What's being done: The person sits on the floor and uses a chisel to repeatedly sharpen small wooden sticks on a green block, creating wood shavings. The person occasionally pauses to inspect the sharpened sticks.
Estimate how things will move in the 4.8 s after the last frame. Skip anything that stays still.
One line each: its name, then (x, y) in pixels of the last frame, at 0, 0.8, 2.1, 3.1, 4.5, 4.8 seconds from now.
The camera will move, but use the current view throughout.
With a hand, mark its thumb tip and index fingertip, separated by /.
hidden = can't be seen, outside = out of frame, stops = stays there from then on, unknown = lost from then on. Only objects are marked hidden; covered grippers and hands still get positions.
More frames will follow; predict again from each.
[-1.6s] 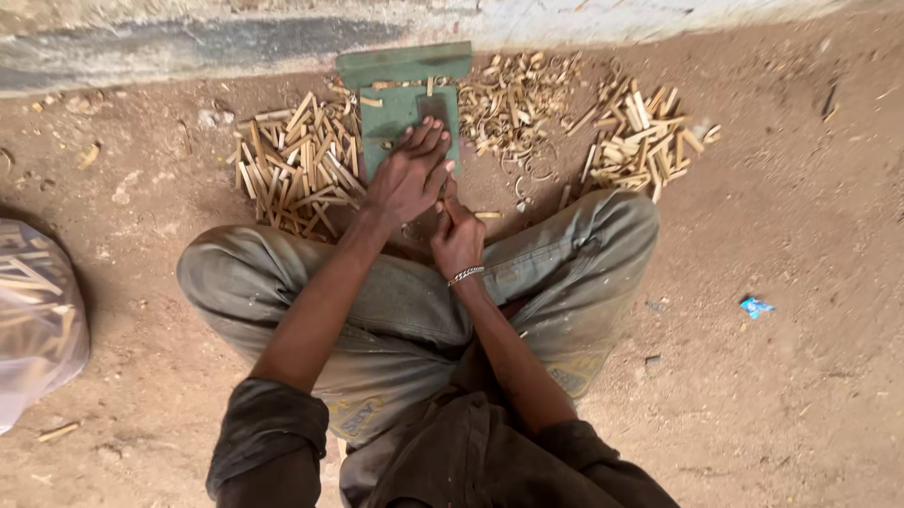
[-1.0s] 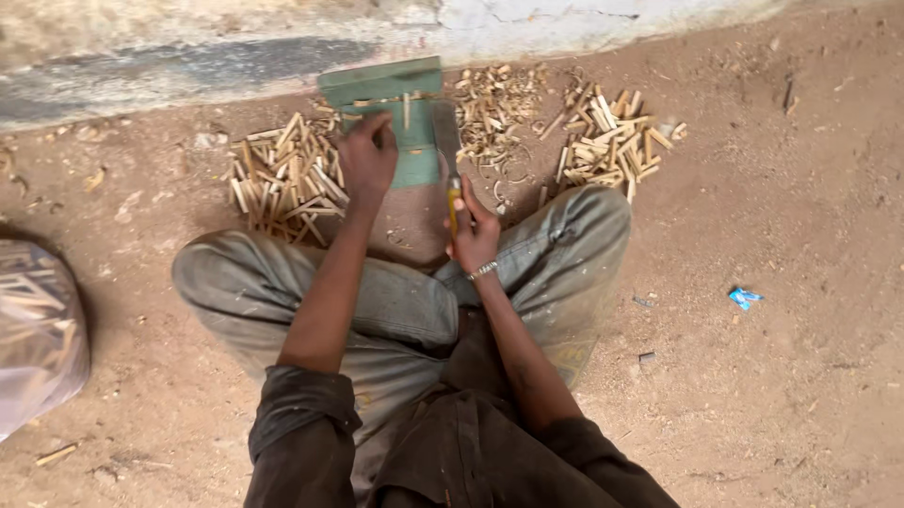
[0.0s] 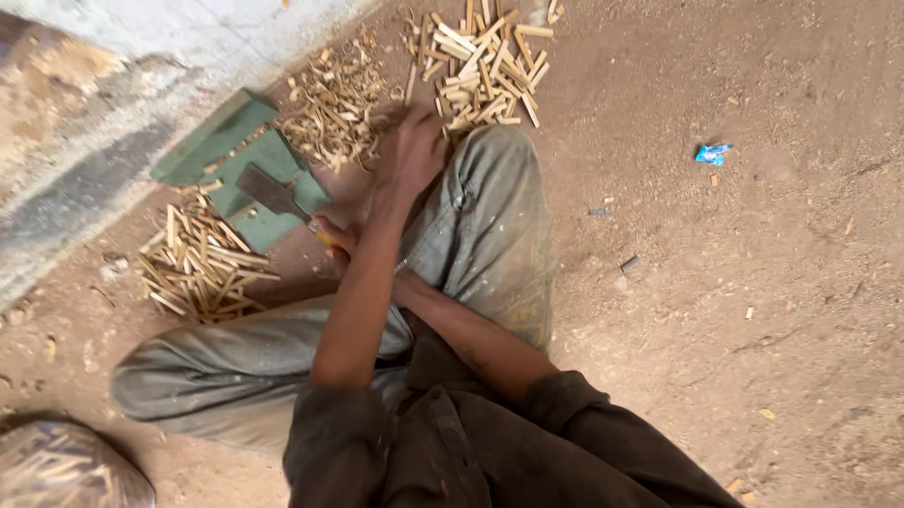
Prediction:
chisel with yellow handle: (299, 213) (300, 213) (315, 208) (316, 167) (309, 205) (329, 188)
small wooden stick: hidden (431, 133) (243, 150) (243, 150) hidden hidden
small wooden stick: hidden hidden hidden hidden (386, 121) (256, 158)
left hand: (438, 138)/(446, 124) (422, 145)/(428, 131) (262, 180)/(261, 166) (243, 158)/(233, 139) (389, 135)/(384, 116) (269, 172)/(264, 167)
right hand: (320, 245)/(305, 219) (312, 243)/(296, 191) (347, 243)/(334, 211) (341, 201)/(334, 172) (344, 240)/(327, 208) (354, 218)/(342, 188)

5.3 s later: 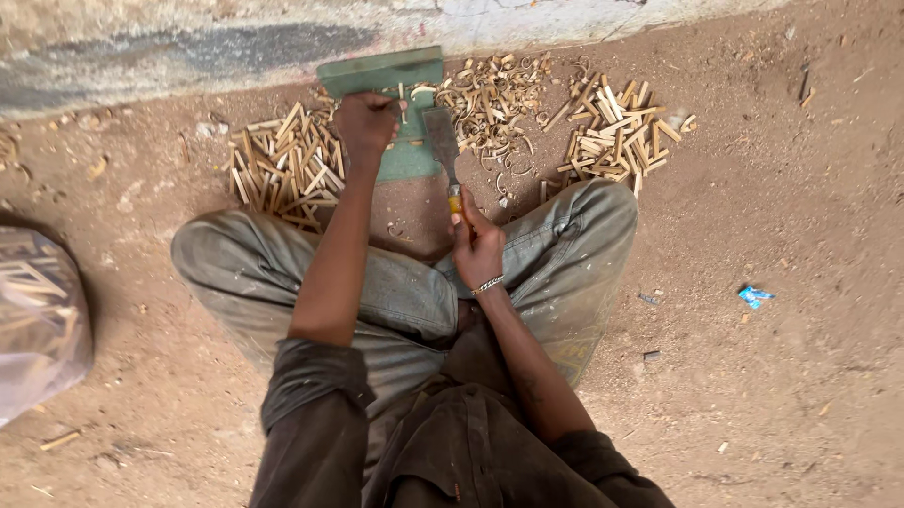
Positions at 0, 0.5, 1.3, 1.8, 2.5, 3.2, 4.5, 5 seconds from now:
chisel with yellow handle: (451, 172) (428, 175) (427, 141) (424, 160) (460, 153) (453, 165) (442, 167) (438, 165)
small wooden stick: (403, 103) (401, 96) (401, 96) (401, 96) (405, 91) (398, 107) (412, 172) (381, 163)
left hand: (403, 102)/(400, 104) (432, 177)/(423, 148) (435, 144)/(423, 116) (428, 165)/(421, 133) (411, 104)/(404, 98) (395, 106)/(392, 113) (409, 176)/(406, 163) (368, 174)/(367, 162)
right hand: (457, 217)/(464, 186) (440, 226)/(442, 192) (435, 190)/(437, 170) (431, 207)/(432, 174) (465, 195)/(472, 166) (455, 200)/(464, 172) (447, 198)/(454, 171) (439, 206)/(448, 172)

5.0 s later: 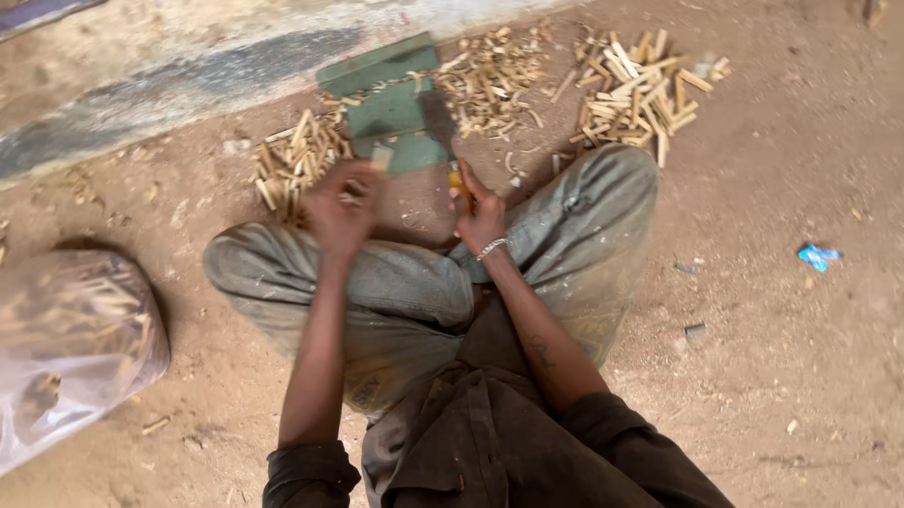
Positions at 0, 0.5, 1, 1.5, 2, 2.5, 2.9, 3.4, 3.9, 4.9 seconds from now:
chisel with yellow handle: (449, 152) (433, 136) (444, 149) (445, 145) (449, 144) (456, 144) (468, 142) (437, 155) (432, 120) (433, 124)
small wooden stick: hidden hidden hidden hidden hidden (462, 111) (391, 82) stops
left hand: (375, 171)/(372, 159) (476, 173)/(501, 144) (595, 161)/(645, 170) (564, 169)/(554, 164) (569, 143)/(584, 137) (449, 97)/(450, 88) (379, 80)/(380, 71) (443, 160)/(429, 137) (442, 110)/(426, 88) (418, 119)/(419, 92)
right hand: (455, 194)/(460, 158) (437, 207)/(441, 184) (438, 200)/(455, 157) (435, 205)/(446, 178) (435, 197)/(462, 147) (455, 178)/(465, 147) (471, 181)/(482, 144) (450, 210)/(449, 173) (441, 168)/(436, 160) (440, 157)/(442, 129)

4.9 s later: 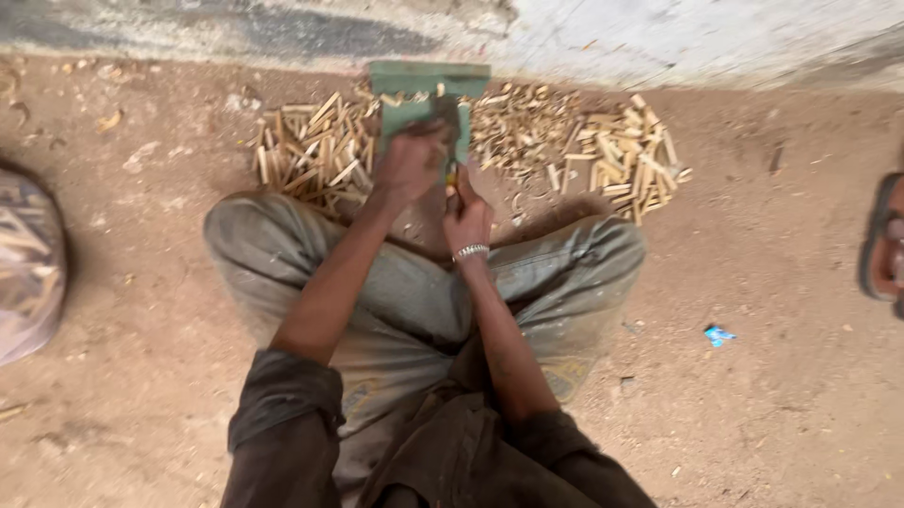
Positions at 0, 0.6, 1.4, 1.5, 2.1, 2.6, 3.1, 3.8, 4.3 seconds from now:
chisel with yellow handle: (451, 155) (471, 183) (446, 176) (445, 160) (473, 182) (442, 158) (451, 181) (475, 187) (469, 186)
small wooden stick: (439, 93) (436, 101) (438, 108) (438, 108) (429, 108) hidden hidden hidden hidden
left hand: (436, 146)/(442, 122) (428, 108)/(423, 103) (456, 193)/(449, 166) (456, 172)/(450, 147) (428, 123)/(419, 103) (471, 183)/(480, 160) (541, 191)/(538, 185) (418, 116)/(403, 110) (426, 113)/(421, 122)
right hand: (451, 188)/(458, 163) (473, 227)/(484, 199) (448, 227)/(446, 220) (447, 213)/(446, 210) (470, 221)/(483, 194) (435, 227)/(444, 205) (447, 215)/(461, 184) (470, 224)/(483, 195) (469, 230)/(482, 197)

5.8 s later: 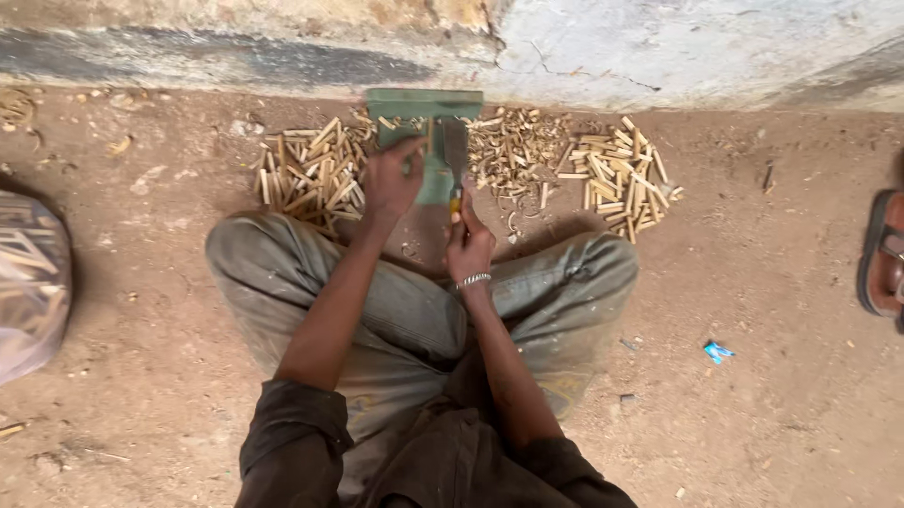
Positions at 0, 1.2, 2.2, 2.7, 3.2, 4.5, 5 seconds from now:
chisel with yellow handle: (458, 181) (484, 200) (439, 196) (463, 190) (447, 202) (443, 210) (468, 208)
small wooden stick: hidden hidden hidden hidden hidden (456, 149) (424, 136)
left hand: (416, 158)/(424, 141) (430, 137)/(421, 135) (447, 206)/(441, 173) (423, 146)/(422, 131) (363, 209)/(338, 184) (452, 154)/(451, 137) (428, 125)/(416, 123)
right hand: (458, 216)/(464, 187) (481, 238)/(490, 212) (444, 239)/(442, 225) (463, 222)/(468, 197) (447, 239)/(455, 208) (443, 237)/(451, 212) (465, 247)/(477, 219)

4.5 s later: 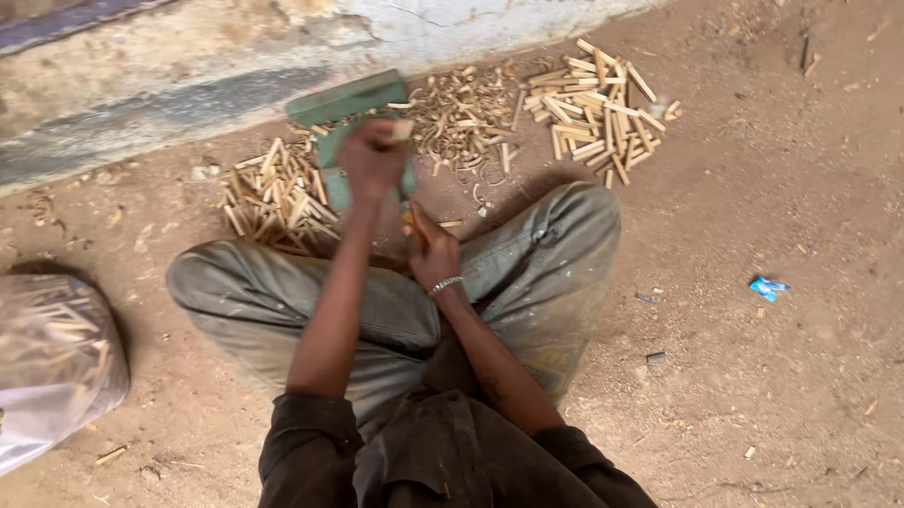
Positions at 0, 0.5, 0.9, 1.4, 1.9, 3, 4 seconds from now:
chisel with yellow handle: (404, 198) (429, 188) (399, 194) (404, 170) (436, 170) (425, 182) (414, 181)
small wooden stick: (401, 131) (374, 125) (374, 120) (374, 120) (374, 120) (384, 122) (382, 116)
left hand: (401, 137)/(395, 120) (377, 113)/(365, 114) (406, 189)/(395, 165) (414, 162)/(401, 139) (360, 134)/(366, 123) (384, 113)/(381, 118) (416, 184)/(410, 156)
right hand: (411, 225)/(413, 197) (437, 228)/(443, 198) (413, 234)/(412, 206) (414, 208)/(410, 179) (446, 198)/(450, 169) (432, 219)/(437, 190) (421, 226)/(421, 198)

